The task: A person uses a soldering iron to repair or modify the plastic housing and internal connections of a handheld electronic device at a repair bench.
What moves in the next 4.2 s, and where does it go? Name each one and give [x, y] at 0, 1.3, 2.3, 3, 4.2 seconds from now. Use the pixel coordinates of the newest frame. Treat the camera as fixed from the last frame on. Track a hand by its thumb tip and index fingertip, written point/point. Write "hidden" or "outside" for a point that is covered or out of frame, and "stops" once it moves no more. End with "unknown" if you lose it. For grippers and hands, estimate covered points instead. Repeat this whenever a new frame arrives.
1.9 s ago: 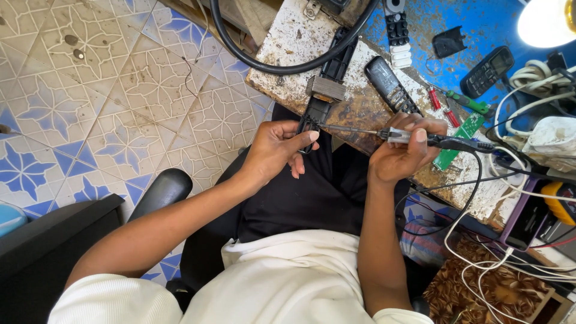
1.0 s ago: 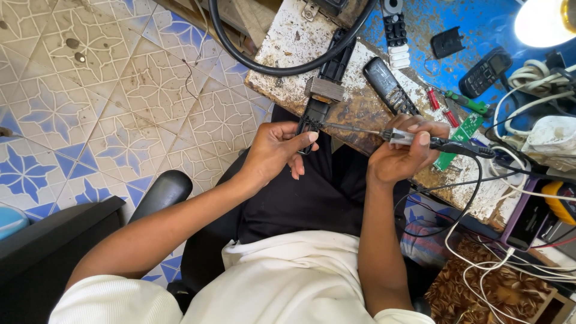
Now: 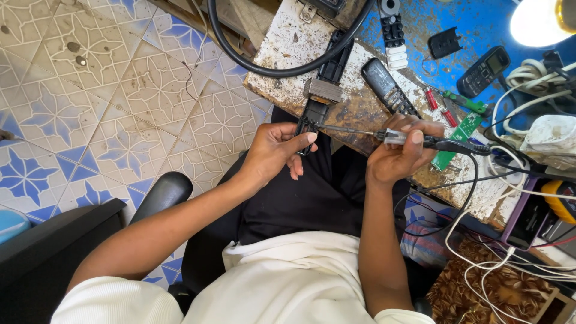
soldering iron: [404, 139] [401, 139] [415, 149] [399, 146] [400, 147]
right hand: [419, 130]/[414, 128] [415, 132]/[407, 137] [418, 140]/[420, 140] [396, 138]/[398, 139] [399, 139]/[401, 140]

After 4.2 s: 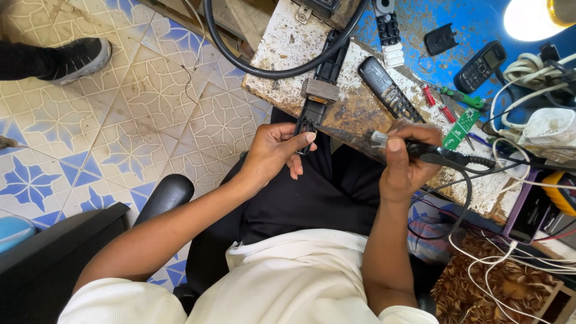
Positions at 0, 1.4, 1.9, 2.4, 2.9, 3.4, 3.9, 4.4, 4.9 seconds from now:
soldering iron: [399, 144] [400, 144] [401, 140] [410, 141] [400, 138] [390, 135] [390, 139] [390, 142] [386, 143]
right hand: [397, 136]/[399, 137] [402, 135]/[401, 138] [404, 131]/[403, 133] [415, 132]/[415, 133] [410, 129]/[411, 129] [395, 126]/[395, 126] [393, 127]/[391, 129] [393, 129]/[389, 131] [387, 132]/[386, 135]

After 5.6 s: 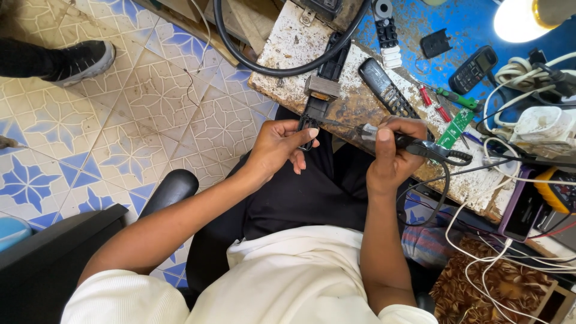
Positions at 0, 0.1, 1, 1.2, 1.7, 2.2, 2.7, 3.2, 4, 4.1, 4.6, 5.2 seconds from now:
soldering iron: [387, 137] [388, 137] [392, 137] [389, 134] [395, 134] [393, 132] [395, 133] [400, 134] [398, 135] [400, 135] stops
right hand: [391, 125]/[387, 128] [390, 127]/[389, 130] [394, 125]/[393, 128] [395, 124]/[389, 126] [400, 122]/[396, 125] [397, 122]/[396, 124] [404, 121]/[400, 123] [407, 121]/[404, 123] [407, 121]/[403, 125] [409, 122]/[405, 126] [414, 124]/[412, 126] [414, 124]/[413, 126]

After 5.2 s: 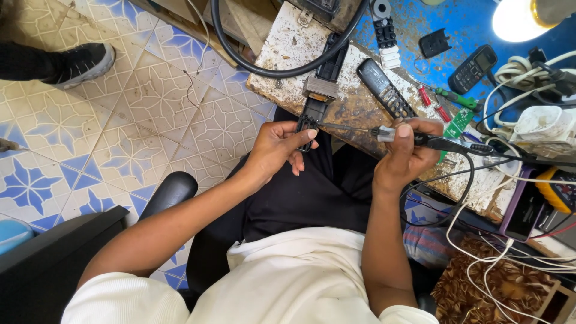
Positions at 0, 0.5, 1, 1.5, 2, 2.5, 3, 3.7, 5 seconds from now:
soldering iron: [403, 137] [401, 137] [401, 136] [423, 132] [413, 128] [413, 128] [412, 127] [411, 127] [370, 119]
right hand: [413, 125]/[412, 126] [410, 123]/[408, 127] [408, 122]/[407, 126] [448, 126]/[427, 126] [440, 120]/[419, 119] [437, 120]/[419, 119] [436, 121]/[416, 119] [435, 119]/[414, 118] [348, 123]/[343, 121]

